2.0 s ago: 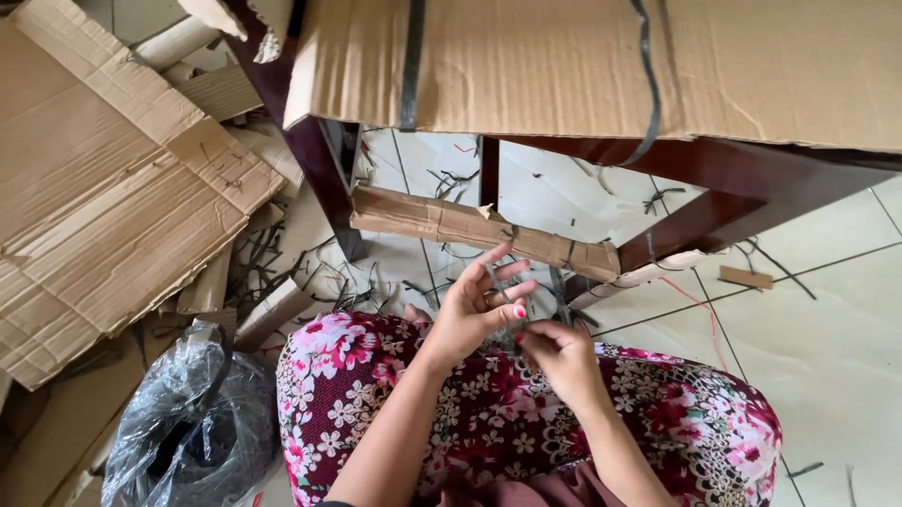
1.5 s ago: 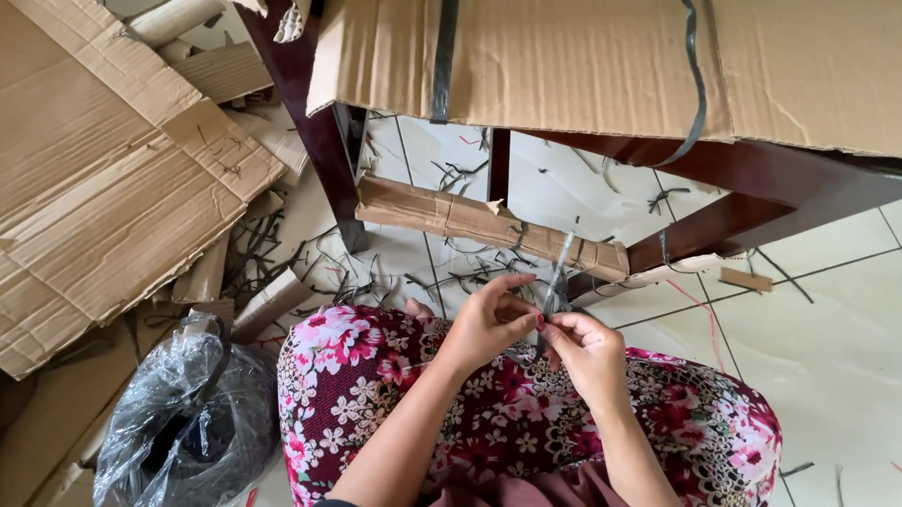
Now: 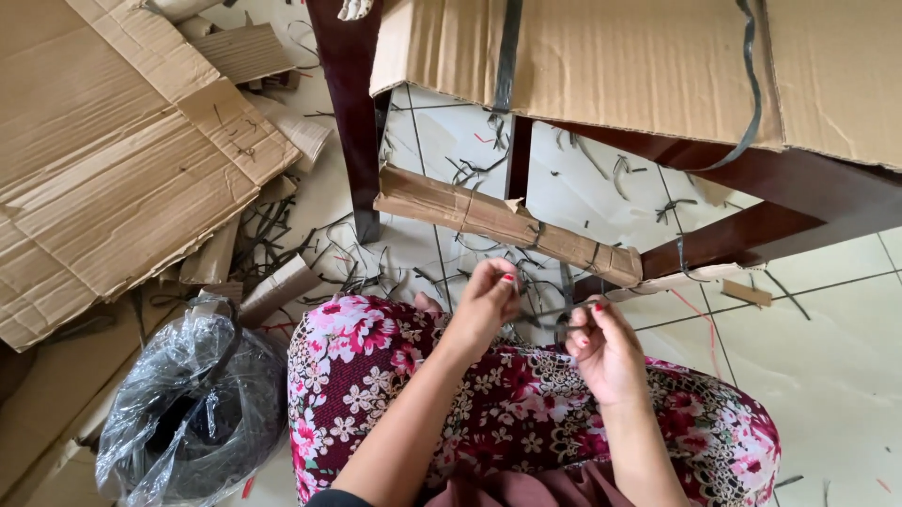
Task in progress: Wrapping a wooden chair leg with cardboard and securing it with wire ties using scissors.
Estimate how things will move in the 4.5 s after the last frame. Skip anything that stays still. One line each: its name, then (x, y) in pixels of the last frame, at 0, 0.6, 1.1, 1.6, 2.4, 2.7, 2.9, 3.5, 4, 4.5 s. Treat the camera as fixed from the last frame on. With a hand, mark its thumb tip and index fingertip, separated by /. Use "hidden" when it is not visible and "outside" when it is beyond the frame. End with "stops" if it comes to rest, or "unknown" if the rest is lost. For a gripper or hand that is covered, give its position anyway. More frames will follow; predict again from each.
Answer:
black plastic tie strip: (552, 311) (604, 285) (546, 272) (504, 217) (488, 233) (491, 230) (495, 225) (502, 214) stops
left hand: (509, 276)/(514, 269) (505, 279)/(506, 313) (539, 282)/(543, 263) (509, 238)/(502, 218) (477, 253)/(485, 247) (479, 268)/(481, 253) (482, 270)/(482, 258) (509, 245)/(484, 224) (508, 238)/(490, 224) (505, 244)/(503, 231)
right hand: (601, 308)/(593, 306) (608, 313)/(604, 311) (544, 287)/(543, 283) (495, 192)/(500, 194) (491, 210)/(485, 203) (478, 231)/(495, 193) (489, 230)/(502, 193) (497, 221)/(502, 207) stops

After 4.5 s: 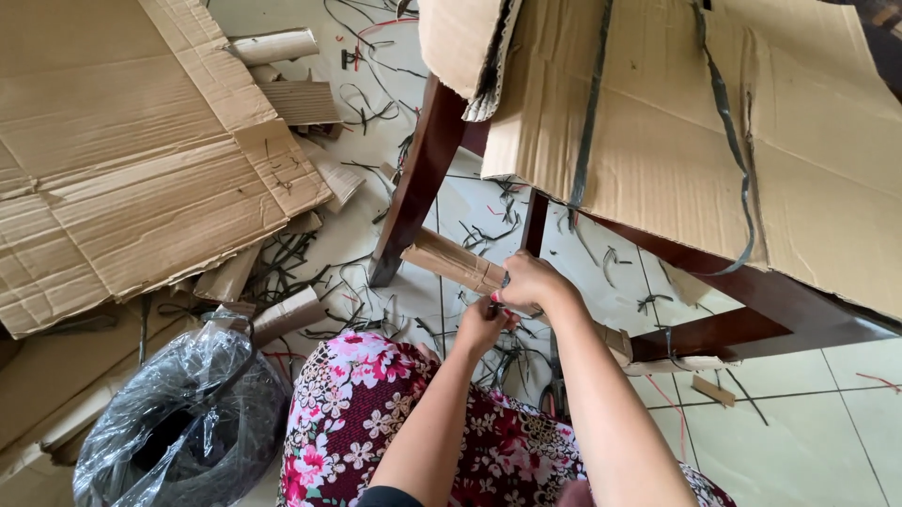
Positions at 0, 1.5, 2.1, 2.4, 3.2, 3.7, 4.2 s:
left hand: (503, 312)/(500, 299) (490, 300)/(499, 295) (500, 291)/(497, 265) (500, 301)/(488, 242) (499, 286)/(498, 276) (507, 294)/(503, 288) (510, 307)/(501, 304)
right hand: (509, 297)/(509, 284) (516, 288)/(517, 287) (515, 287)/(513, 293) (511, 281)/(510, 274) (511, 278)/(502, 280) (508, 283)/(503, 279) (503, 257)/(507, 257)

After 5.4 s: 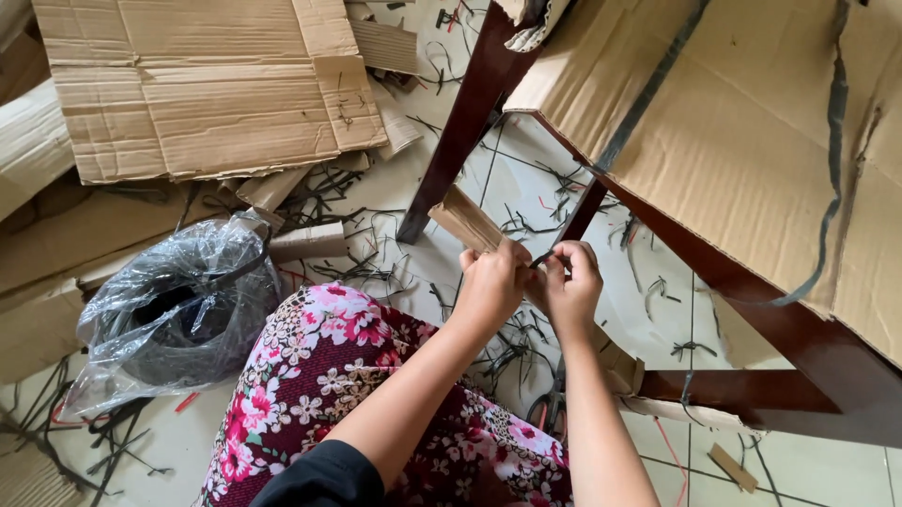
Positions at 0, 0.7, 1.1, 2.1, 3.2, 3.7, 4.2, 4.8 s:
black plastic tie strip: (540, 261) (539, 261) (537, 267) (525, 255) (529, 265) (519, 274) stops
left hand: (528, 272)/(524, 259) (532, 270)/(532, 265) (529, 268)/(529, 264) (521, 262)/(521, 237) (524, 266)/(521, 265) (521, 278)/(512, 273) (518, 295)/(503, 301) (515, 281)/(515, 273)
right hand: (549, 249)/(552, 255) (545, 257)/(557, 245) (533, 273)/(538, 267) (540, 267)/(530, 264) (534, 270)/(528, 268) stops

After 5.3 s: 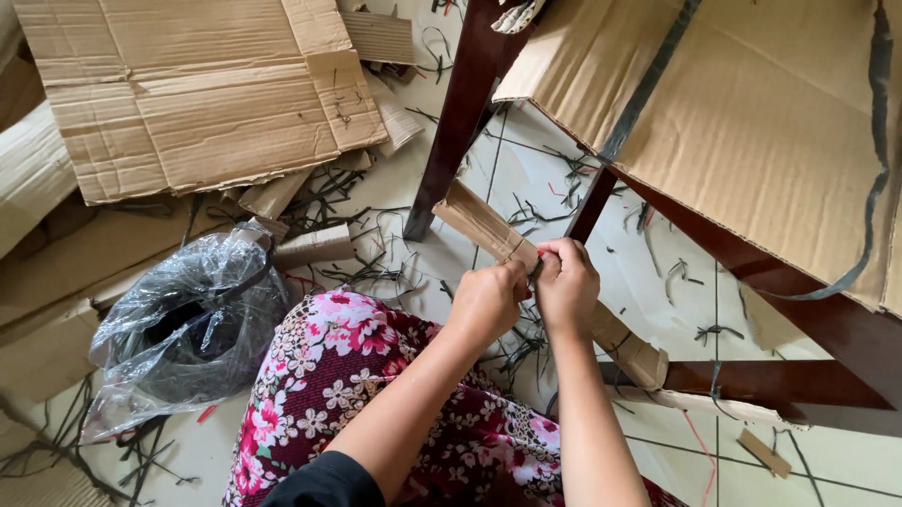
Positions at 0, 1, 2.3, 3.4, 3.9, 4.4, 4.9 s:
black-handled scissors: (570, 392) (581, 378) (573, 419) (590, 387) outside outside outside
black plastic tie strip: (536, 272) (528, 261) (544, 272) (556, 299) stops
left hand: (514, 292)/(516, 292) (524, 441)/(526, 431) (543, 287)/(553, 278) (509, 289)/(514, 284) (505, 287)/(509, 287) (494, 398)/(494, 385) (487, 435)/(476, 419)
right hand: (549, 249)/(540, 248) (563, 405)/(568, 405) (567, 429)/(560, 425) (582, 387)/(551, 394) (578, 373)/(553, 390) (576, 390)/(571, 398) (550, 416)/(553, 408)

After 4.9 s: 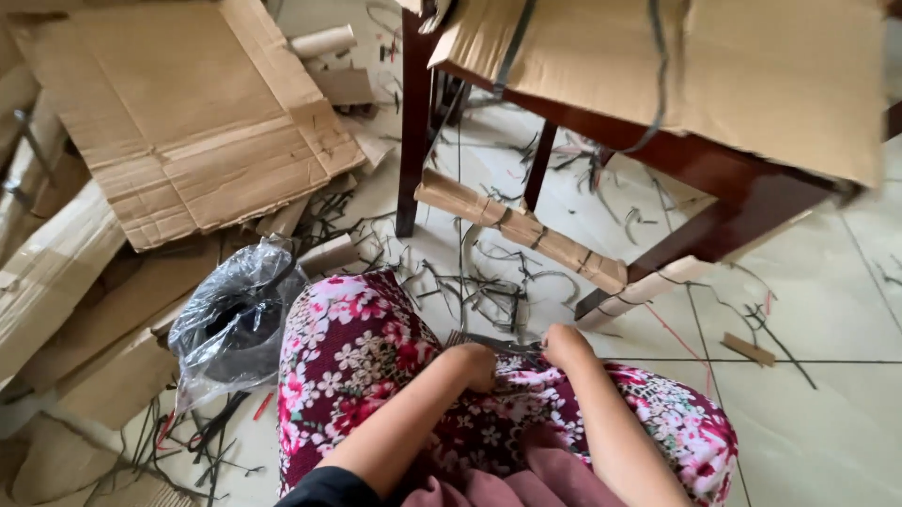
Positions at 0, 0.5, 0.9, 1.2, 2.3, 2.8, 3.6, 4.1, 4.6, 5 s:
black-handled scissors: (513, 348) (533, 354) stops
black plastic tie strip: hidden (485, 305) (503, 272) (519, 284) (537, 264) (541, 266) (527, 275) (531, 294) (591, 268) (638, 249)
left hand: (494, 384)/(483, 377) (487, 342)/(481, 340) (503, 284)/(500, 285) (515, 298)/(517, 295) (517, 293)/(522, 288) (523, 291)/(523, 288) (523, 298)/(521, 294) (505, 272)/(505, 271) (482, 361)/(480, 366) (467, 359)/(458, 341)
right hand: (543, 355)/(546, 350) (492, 320)/(493, 318) (515, 330)/(509, 325) (524, 306)/(522, 300) (532, 302)/(532, 298) (534, 302)/(532, 299) (532, 296)/(529, 293) (549, 300)/(546, 299) (596, 280)/(593, 283) (637, 281)/(634, 282)

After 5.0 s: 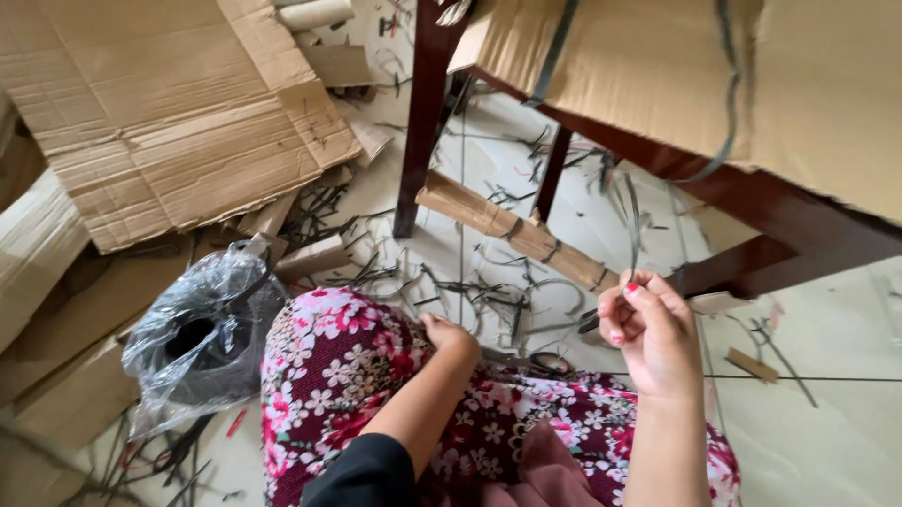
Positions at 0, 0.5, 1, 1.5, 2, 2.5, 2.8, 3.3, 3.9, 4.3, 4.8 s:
black plastic tie strip: (633, 246) (579, 272) (517, 252) (475, 247) (481, 220) (448, 213) (442, 218) (447, 218) (452, 226) (456, 221) (441, 222)
left hand: (456, 351)/(447, 331) (543, 350)/(547, 337) (507, 284)/(505, 269) (472, 232)/(478, 236) (467, 228)/(477, 219) (430, 229)/(440, 219) (432, 237)/(440, 232) (435, 245)/(440, 241) (460, 248)/(444, 235) (463, 237)/(468, 240) (432, 249)/(443, 243)
right hand: (632, 284)/(628, 285) (588, 279)/(586, 279) (524, 263)/(526, 246) (530, 321)/(522, 312) (483, 191)/(487, 185) (459, 190)/(458, 184) (439, 209)/(459, 182) (452, 208)/(463, 184) (452, 205)/(469, 196) (450, 206)/(465, 190) (456, 200)/(446, 188)

